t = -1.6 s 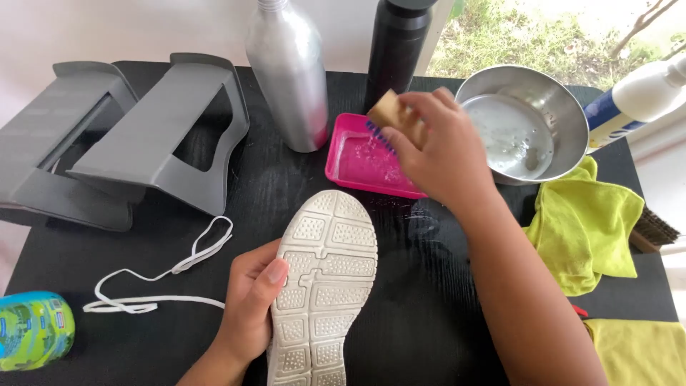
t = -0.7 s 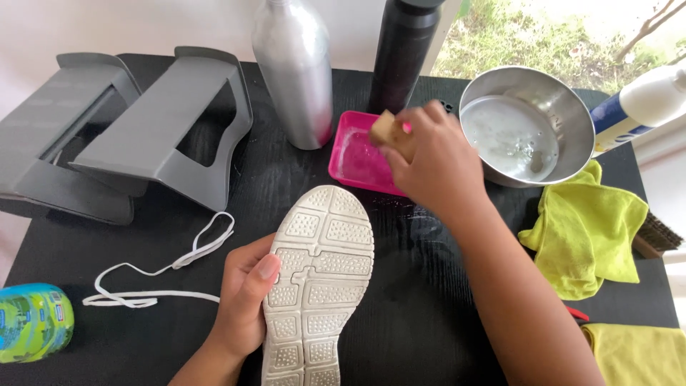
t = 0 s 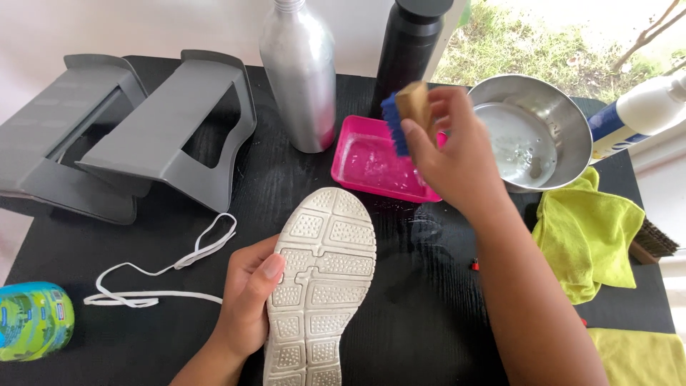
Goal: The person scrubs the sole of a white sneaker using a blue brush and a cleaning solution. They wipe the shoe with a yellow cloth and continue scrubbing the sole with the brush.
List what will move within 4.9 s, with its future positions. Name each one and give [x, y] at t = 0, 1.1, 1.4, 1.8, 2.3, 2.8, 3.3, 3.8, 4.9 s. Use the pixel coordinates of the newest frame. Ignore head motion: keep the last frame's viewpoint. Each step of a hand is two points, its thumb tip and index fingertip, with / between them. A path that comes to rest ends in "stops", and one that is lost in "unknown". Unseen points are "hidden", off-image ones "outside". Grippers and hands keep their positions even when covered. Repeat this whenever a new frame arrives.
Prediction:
white sneaker: [317, 287] [315, 306] [316, 305] [319, 302] [332, 309] [334, 307] [336, 305] [335, 302] [318, 308]
wooden brush with blue bristles: [409, 118] [674, 97] [608, 118] [641, 101] [645, 101] [573, 120] [665, 94] [612, 106] [574, 112]
left hand: [281, 256]/[302, 283] [282, 257]/[290, 288] [282, 258]/[286, 290] [285, 262]/[297, 290] [301, 284]/[305, 306] [302, 288]/[325, 297] [302, 292]/[316, 305] [301, 292]/[316, 305] [250, 313]/[316, 260]
right hand: [406, 127]/[422, 106] [660, 121]/outside [600, 125]/[635, 101] [619, 118]/[680, 84] [623, 113]/outside [562, 129]/[582, 114] [651, 111]/outside [594, 116]/[639, 102] [565, 122]/[595, 111]

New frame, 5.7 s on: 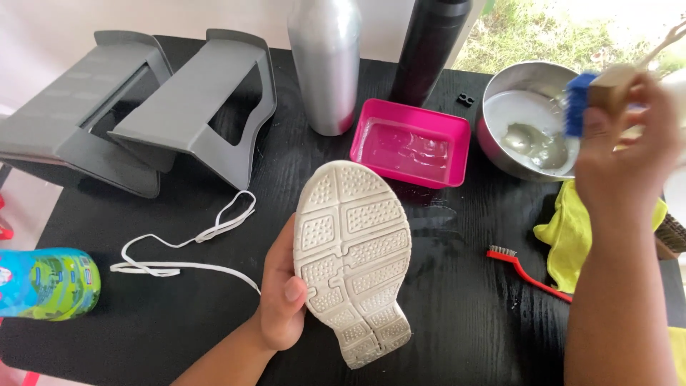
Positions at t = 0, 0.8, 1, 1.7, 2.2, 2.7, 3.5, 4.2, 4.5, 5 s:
white sneaker: [353, 264] [374, 315] [361, 324] [391, 344] [402, 335] [401, 317] [406, 335] [391, 321] [388, 316] [371, 316]
wooden brush with blue bristles: [598, 102] [640, 111] [653, 167] [514, 307] [489, 325] [469, 259] [456, 253] [494, 305] [488, 289] [448, 262]
left hand: [299, 282]/[339, 215] [370, 368]/[378, 255] [377, 363]/[349, 257] [425, 369]/[413, 284] [442, 363]/[443, 284] [430, 338]/[424, 274] [433, 364]/[442, 300] [426, 343]/[436, 274] [418, 333]/[422, 273] [414, 316]/[412, 278]
right hand: [596, 109]/[630, 79] [673, 101]/outside outside/[683, 92] [528, 314]/[530, 264] [490, 353]/[499, 307] [466, 266]/[466, 230] [448, 258]/[445, 231] [507, 341]/[493, 323] [501, 312]/[491, 263] [452, 265]/[444, 232]

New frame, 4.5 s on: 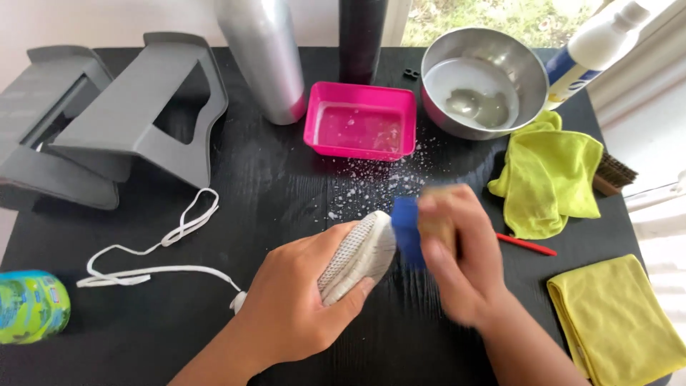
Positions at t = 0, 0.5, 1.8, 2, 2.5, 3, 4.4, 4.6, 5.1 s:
white sneaker: [341, 272] [331, 278] [298, 306] [304, 318] [344, 318] [362, 296] [328, 284] [331, 285] [322, 280]
wooden brush with blue bristles: [424, 231] [396, 217] [406, 279] [403, 285] [422, 272] [454, 269] [395, 223] [400, 239] [391, 210]
left hand: [369, 283]/[369, 229] [369, 271]/[367, 239] [327, 345]/[286, 296] outside/[336, 252] [366, 373]/[378, 267] [387, 349]/[387, 244] [363, 310]/[352, 247] [369, 315]/[361, 246] [362, 294]/[349, 243]
right hand: [436, 248]/[426, 207] [398, 219]/[389, 190] [423, 298]/[413, 245] [416, 299]/[408, 246] [432, 297]/[426, 252] [470, 290]/[461, 240] [401, 231]/[397, 196] [406, 253]/[405, 216] [394, 219]/[387, 189]

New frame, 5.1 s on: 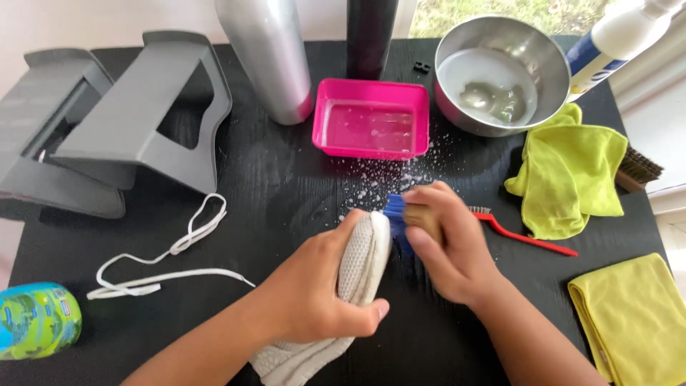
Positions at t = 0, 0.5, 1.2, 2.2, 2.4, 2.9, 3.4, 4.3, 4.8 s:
white sneaker: [341, 295] [335, 296] [323, 320] [326, 347] [323, 344] [324, 335] [321, 332] [320, 329] [325, 333]
wooden brush with blue bristles: [412, 221] [423, 253] [427, 262] [419, 239] [409, 269] [407, 233] [417, 249] [402, 240] [412, 233]
left hand: [383, 310]/[367, 255] [383, 304]/[375, 258] [366, 316]/[385, 262] [375, 338]/[370, 295] [383, 338]/[378, 288] [373, 318]/[365, 282] [377, 316]/[369, 272] [377, 307]/[364, 273] [380, 321]/[369, 277]
right hand: [415, 230]/[406, 198] [434, 286]/[428, 242] [437, 288]/[428, 242] [422, 240]/[409, 208] [414, 276]/[401, 233] [406, 237]/[393, 206] [426, 253]/[410, 212] [408, 245]/[392, 215] [419, 231]/[400, 203]

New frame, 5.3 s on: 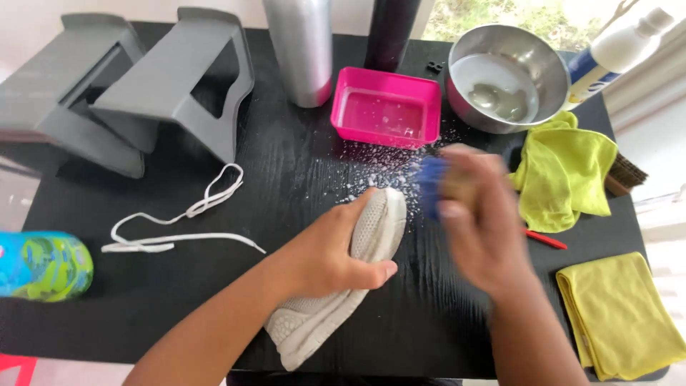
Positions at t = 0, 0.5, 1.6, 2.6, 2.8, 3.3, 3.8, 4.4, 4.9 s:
white sneaker: [339, 279] [352, 287] [349, 288] [349, 284] [351, 284] [349, 287] [344, 286] stops
wooden brush with blue bristles: [446, 187] [446, 220] [435, 206] [433, 208] [460, 207] [436, 210] [432, 198] [423, 209] [434, 197]
left hand: [400, 284]/[394, 236] [414, 284]/[396, 239] [407, 288]/[389, 243] [405, 278]/[390, 238] [409, 283]/[394, 239] [409, 281]/[390, 242] [402, 271]/[383, 240] [398, 270]/[392, 236] [397, 268]/[395, 230]
right hand: [450, 205]/[456, 150] [444, 242]/[436, 200] [430, 207]/[421, 197] [431, 212]/[422, 198] [475, 214]/[446, 193] [435, 214]/[424, 197] [425, 201]/[421, 186] [419, 213]/[414, 197] [429, 201]/[424, 184]

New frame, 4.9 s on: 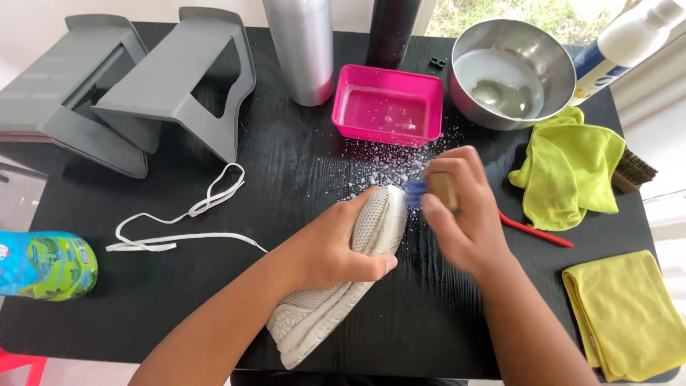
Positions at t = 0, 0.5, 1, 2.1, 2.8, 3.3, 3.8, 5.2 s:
white sneaker: [341, 279] [343, 282] [338, 279] [344, 287] [338, 286] [340, 285] [338, 281] [302, 265]
wooden brush with blue bristles: [433, 192] [438, 206] [419, 198] [428, 213] [427, 219] [425, 203] [440, 208] [439, 208]
left hand: [394, 264]/[393, 225] [401, 272]/[389, 237] [392, 258]/[379, 228] [402, 276]/[387, 237] [399, 284]/[384, 234] [393, 276]/[381, 235] [390, 276]/[376, 234] [351, 267]/[341, 202]
right hand: [428, 195]/[422, 179] [437, 211]/[425, 188] [414, 200]/[411, 187] [424, 218]/[421, 202] [422, 229]/[419, 206] [419, 207]/[416, 194] [441, 212]/[428, 194] [444, 210]/[428, 194]

